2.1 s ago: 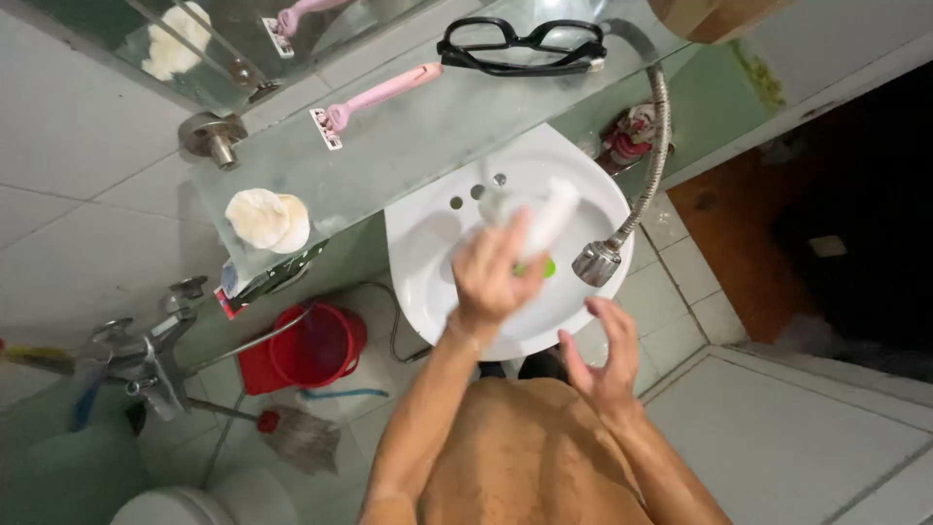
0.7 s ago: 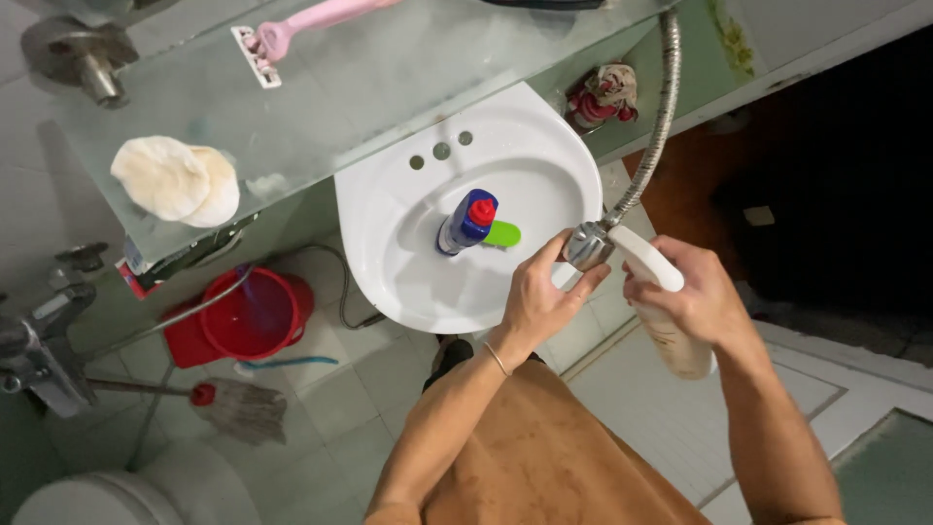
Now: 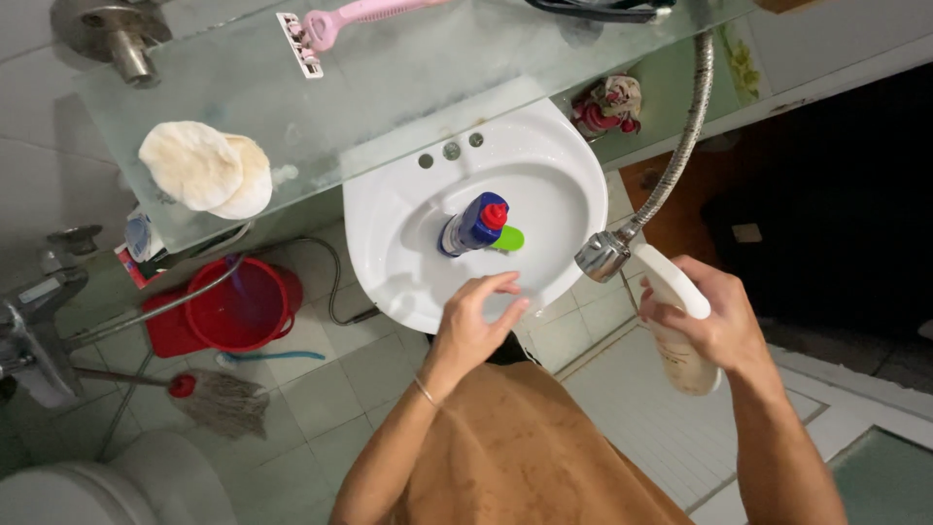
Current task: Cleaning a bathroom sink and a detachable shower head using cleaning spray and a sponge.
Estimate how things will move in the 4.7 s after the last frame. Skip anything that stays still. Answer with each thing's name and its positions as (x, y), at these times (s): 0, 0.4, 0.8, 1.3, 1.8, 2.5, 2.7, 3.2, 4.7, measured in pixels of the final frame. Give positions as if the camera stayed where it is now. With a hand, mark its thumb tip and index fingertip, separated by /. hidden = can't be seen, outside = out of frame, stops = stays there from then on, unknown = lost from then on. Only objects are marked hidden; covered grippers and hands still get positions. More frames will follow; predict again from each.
white spray bottle: (679, 324) (678, 321) (674, 321) (689, 281) (716, 242) (739, 202) (723, 232) (686, 294) (692, 146)
left hand: (524, 301)/(514, 274) (505, 300)/(495, 278) (506, 303)/(498, 281) (504, 304)/(496, 280) (499, 302)/(492, 278) (504, 301)/(494, 278) (504, 302)/(494, 277) (511, 306)/(503, 281) (546, 303)/(527, 282)
right hand: (649, 312)/(646, 281) (656, 311)/(648, 278) (651, 312)/(642, 282) (665, 273)/(665, 241) (690, 224)/(697, 195) (714, 190)/(715, 154) (698, 223)/(697, 188) (665, 290)/(658, 256) (676, 129)/(671, 106)

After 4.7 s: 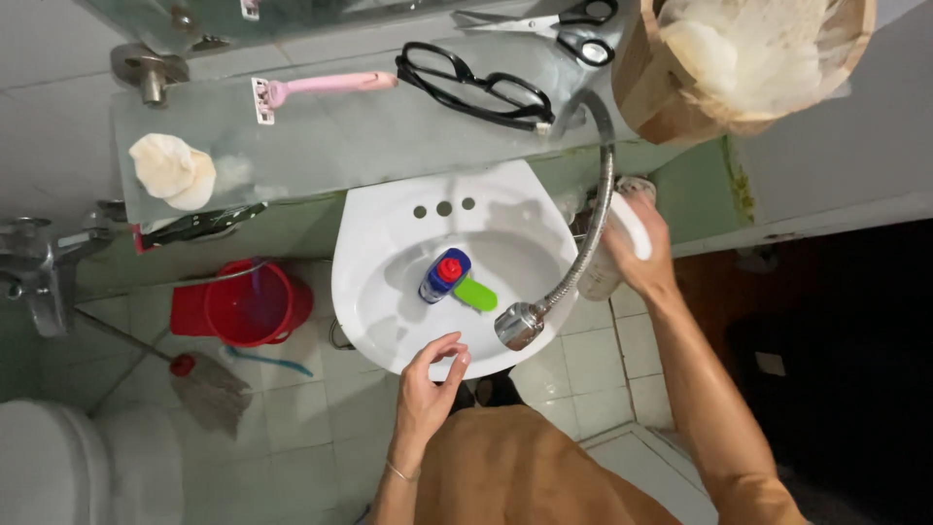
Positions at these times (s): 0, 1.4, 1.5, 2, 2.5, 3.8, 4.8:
white spray bottle: (615, 245) (625, 213) (634, 205) (647, 201) (644, 191) (657, 337) (605, 378)
left hand: (465, 355)/(456, 333) (490, 371)/(477, 350) (509, 376)/(494, 358) (587, 415)/(565, 399) (596, 419)/(572, 403) (597, 425)/(573, 408) (603, 437)/(578, 420)
right hand: (600, 228)/(602, 208) (613, 192)/(611, 180) (621, 178)/(624, 165) (633, 177)/(627, 169) (624, 160)/(620, 153) (628, 332)/(632, 321) (579, 376)/(582, 367)

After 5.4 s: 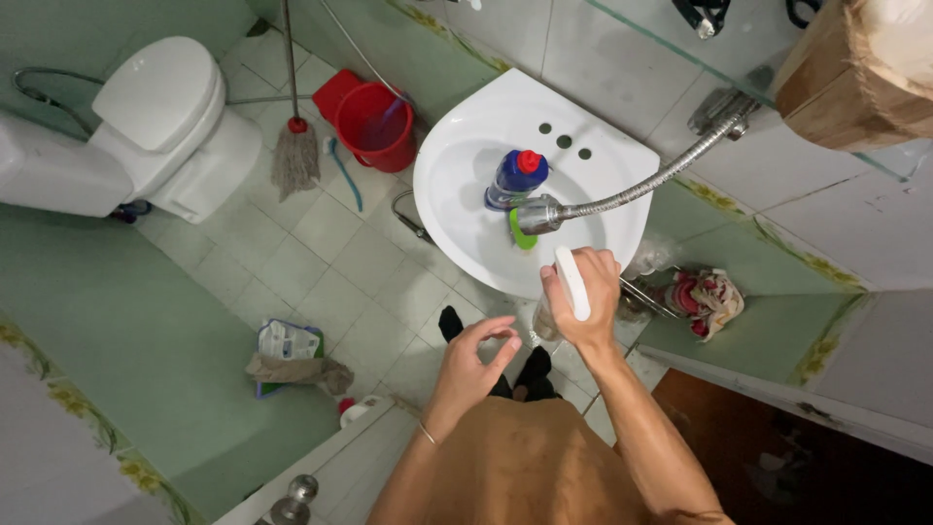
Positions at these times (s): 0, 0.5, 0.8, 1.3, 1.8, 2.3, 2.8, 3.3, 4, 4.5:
white spray bottle: (563, 295) (571, 285) (568, 275) (573, 277) (601, 271) (641, 262) (661, 253) (685, 239) (701, 232) (706, 229)
right hand: (545, 270)/(552, 266) (553, 265)/(562, 258) (550, 256)/(558, 251) (557, 254)/(567, 250) (585, 249)/(594, 246) (623, 234)/(634, 227) (651, 225)/(663, 218) (694, 205)/(697, 199) (712, 200)/(717, 194) (719, 202)/(718, 193)

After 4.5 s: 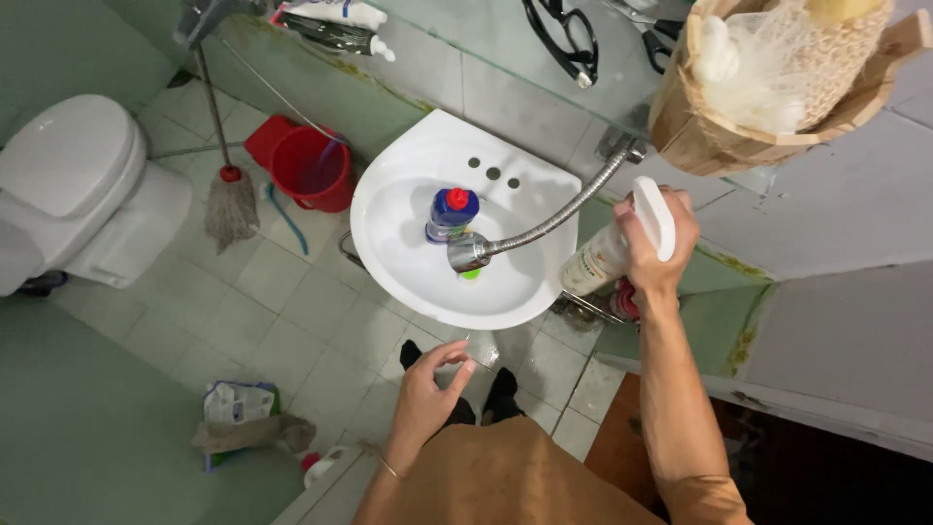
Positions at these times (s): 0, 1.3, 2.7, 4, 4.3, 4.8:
white spray bottle: (621, 241) (622, 231) (315, 193) (419, 116) stops
green scrub brush: (471, 271) (471, 271) hidden (438, 247) (414, 244) (491, 235)
left hand: (471, 366)/(463, 343) (468, 352)/(459, 329) (344, 251)/(363, 218) (431, 157)/(424, 105) (402, 146)/(387, 107) (451, 236)/(472, 187)
right hand: (628, 216)/(627, 207) (620, 199)/(628, 194) (295, 176)/(316, 145) (435, 253)/(449, 246) (398, 249)/(425, 233) (474, 252)/(518, 220)

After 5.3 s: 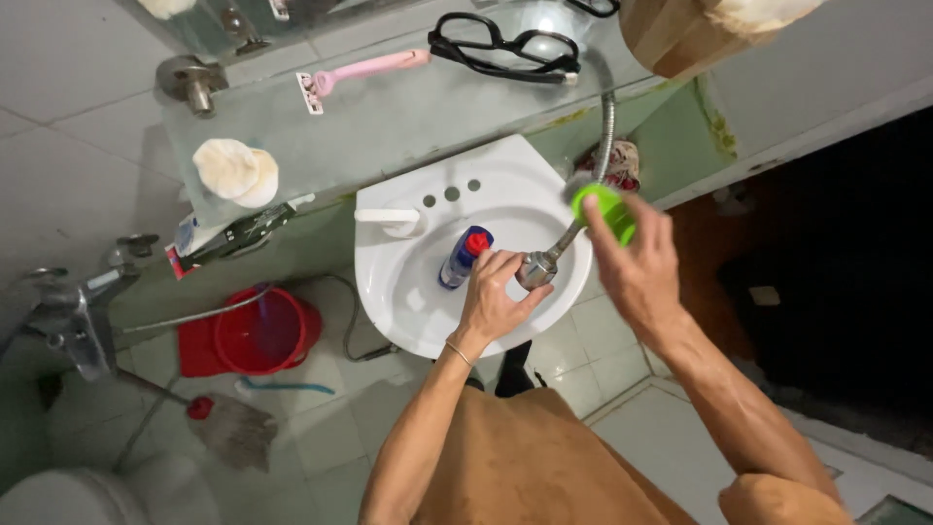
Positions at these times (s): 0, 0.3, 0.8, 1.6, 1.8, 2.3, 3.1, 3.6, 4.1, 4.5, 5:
green scrub brush: (604, 211) (603, 167) (555, 264) (567, 257) (589, 202) (557, 252) (595, 168) (555, 259) (587, 145) (571, 245) (579, 212)
chrome spray head with flexible hose: (536, 270) (529, 266) (525, 269) (533, 269) (534, 274) (520, 281) (533, 287) (526, 276) (534, 283) (529, 277) (528, 277)
right hand: (603, 248)/(583, 213) (605, 217)/(581, 174) (578, 284)/(542, 256) (583, 284)/(555, 246) (594, 233)/(570, 201) (564, 276)/(544, 247) (614, 203)/(585, 151) (586, 280)/(539, 257) (610, 183)/(581, 128) (582, 267)/(565, 239) (595, 242)/(573, 204)

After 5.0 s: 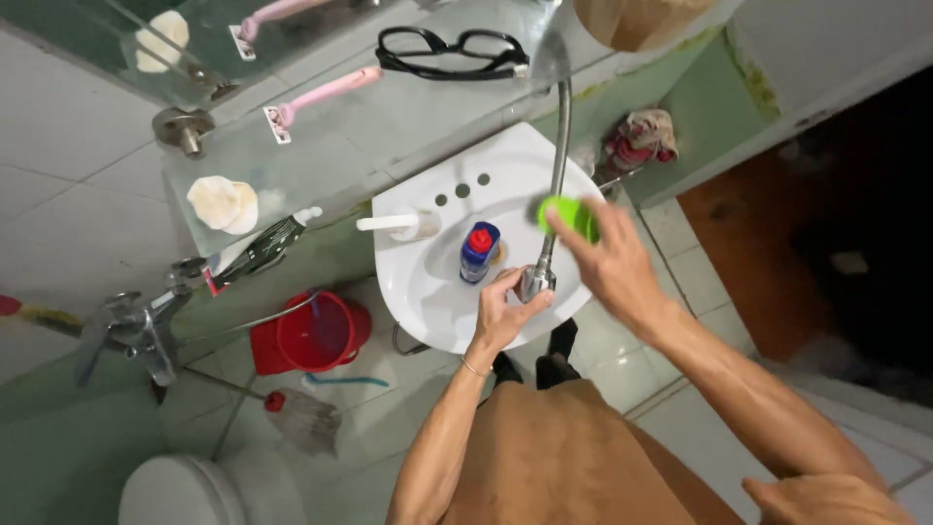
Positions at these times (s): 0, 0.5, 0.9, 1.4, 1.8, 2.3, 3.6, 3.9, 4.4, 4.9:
green scrub brush: (569, 219) (562, 259) (561, 239) (568, 117) (584, 103) (571, 144) (572, 124) (593, 140) (576, 203) (552, 266)
chrome spray head with flexible hose: (535, 283) (543, 275) (545, 272) (545, 277) (543, 273) (548, 266) (560, 299) (561, 309) (541, 296) (519, 297)
left hand: (549, 302)/(538, 279) (572, 283)/(549, 264) (571, 288)/(561, 271) (567, 300)/(564, 280) (560, 290)/(556, 272) (570, 277)/(559, 264) (595, 318)/(585, 306) (585, 322)/(581, 310) (569, 321)/(566, 303) (551, 316)/(541, 284)
right hand: (582, 250)/(550, 215) (591, 283)/(544, 255) (587, 256)/(541, 240) (583, 156)/(553, 122) (583, 148)/(544, 117) (570, 168)/(570, 121) (601, 124)/(575, 128) (597, 158)/(581, 144) (587, 166)/(567, 162) (558, 266)/(548, 241)

